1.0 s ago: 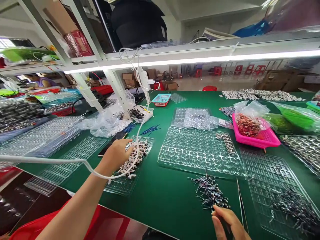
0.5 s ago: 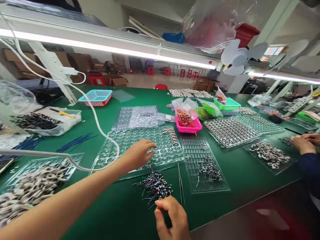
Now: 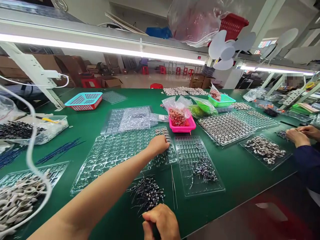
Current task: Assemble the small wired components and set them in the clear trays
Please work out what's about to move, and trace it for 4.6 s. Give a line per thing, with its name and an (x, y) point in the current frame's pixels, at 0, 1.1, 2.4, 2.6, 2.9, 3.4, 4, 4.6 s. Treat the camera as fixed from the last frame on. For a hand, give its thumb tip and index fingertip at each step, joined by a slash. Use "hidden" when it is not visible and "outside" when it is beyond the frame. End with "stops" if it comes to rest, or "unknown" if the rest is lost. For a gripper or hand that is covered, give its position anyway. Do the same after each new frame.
white plastic earbud shell: hidden (134, 194) (127, 210) (127, 209) (127, 216) (125, 212) (124, 209) (128, 207)
small dark hand tool: (156, 232) (174, 213) hidden hidden hidden (156, 222) (154, 223) (163, 222)
left hand: (169, 144)/(167, 141) (135, 195)/(140, 195) (140, 208)/(140, 219) (140, 210)/(139, 220) (138, 213)/(141, 220) (138, 209)/(139, 221) (139, 211)/(135, 220) (133, 213)/(134, 222)
right hand: (149, 220)/(145, 220) (169, 205)/(166, 206) (148, 213)/(145, 209) (148, 218)/(142, 214) (150, 219)/(148, 211) (149, 219)/(145, 216) (148, 220)/(144, 217) (153, 217)/(152, 220)

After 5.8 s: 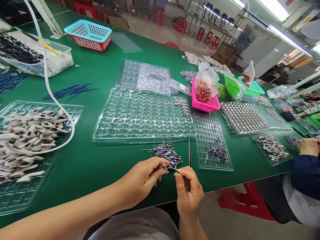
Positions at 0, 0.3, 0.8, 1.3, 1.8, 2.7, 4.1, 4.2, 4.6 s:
white plastic earbud shell: (164, 165) (164, 165) (166, 167) (165, 169) (167, 170) (167, 170) (167, 173) stops
small dark hand tool: (187, 184) (186, 184) (185, 184) (180, 182) (181, 182) (182, 184) hidden hidden hidden
left hand: (165, 169)/(171, 167) (164, 169)/(171, 166) (161, 168)/(172, 164) (162, 170)/(167, 168) (162, 170)/(168, 169) (163, 172)/(169, 171) (164, 175)/(170, 174) (164, 175)/(169, 174) (165, 176)/(170, 171)
right hand: (178, 177)/(177, 174) (177, 177)/(176, 175) (176, 176)/(175, 175) (173, 176)/(172, 176) (174, 175)/(173, 177) (172, 176)/(169, 174) (171, 178)/(170, 175) stops

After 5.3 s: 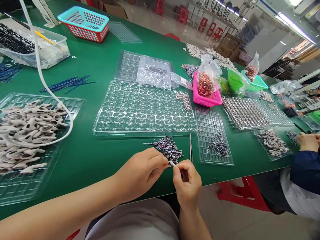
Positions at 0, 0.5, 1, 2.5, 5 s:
left hand: (165, 164)/(168, 166) (165, 163)/(165, 169) (162, 167)/(161, 170) (162, 164)/(157, 170) unknown

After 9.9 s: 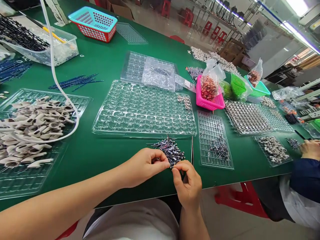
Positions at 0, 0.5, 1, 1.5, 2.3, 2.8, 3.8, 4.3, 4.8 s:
white plastic earbud shell: hidden hidden (162, 154) (170, 161) (168, 158) (168, 159) (170, 163) (170, 165) (172, 166)
small dark wired component: (171, 167) (174, 166) (180, 165) (178, 164) (176, 164) (176, 164) (174, 165) (173, 166) hidden
small dark hand tool: (185, 178) (189, 177) (192, 176) (191, 176) (189, 177) (189, 176) (186, 176) (184, 175) hidden
left hand: (171, 164)/(165, 171) (165, 165)/(165, 170) (165, 156)/(169, 160) (169, 161)/(175, 162) (170, 159)/(173, 160) (169, 160)/(171, 163) (169, 163)/(171, 163) (169, 165)/(172, 164) (170, 168)/(174, 166)
right hand: (176, 170)/(174, 171) (180, 168)/(178, 172) (184, 168)/(182, 170) (183, 169)/(182, 168) (179, 170)/(179, 169) (180, 169)/(180, 169) (178, 169)/(177, 170) (176, 169)/(175, 170) (175, 172)/(175, 166)

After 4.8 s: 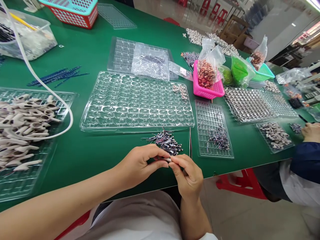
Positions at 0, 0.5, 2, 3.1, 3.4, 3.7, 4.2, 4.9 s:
left hand: (166, 162)/(170, 159) (167, 164)/(172, 160) (166, 159)/(166, 162) (171, 171)/(172, 163) (168, 165)/(171, 160) (168, 161)/(171, 160) (166, 158)/(168, 162) (165, 152)/(168, 155)
right hand: (172, 165)/(171, 160) (172, 165)/(171, 162) (175, 162)/(176, 166) (174, 163)/(175, 166) (179, 161)/(177, 166) (179, 160)/(178, 168) stops

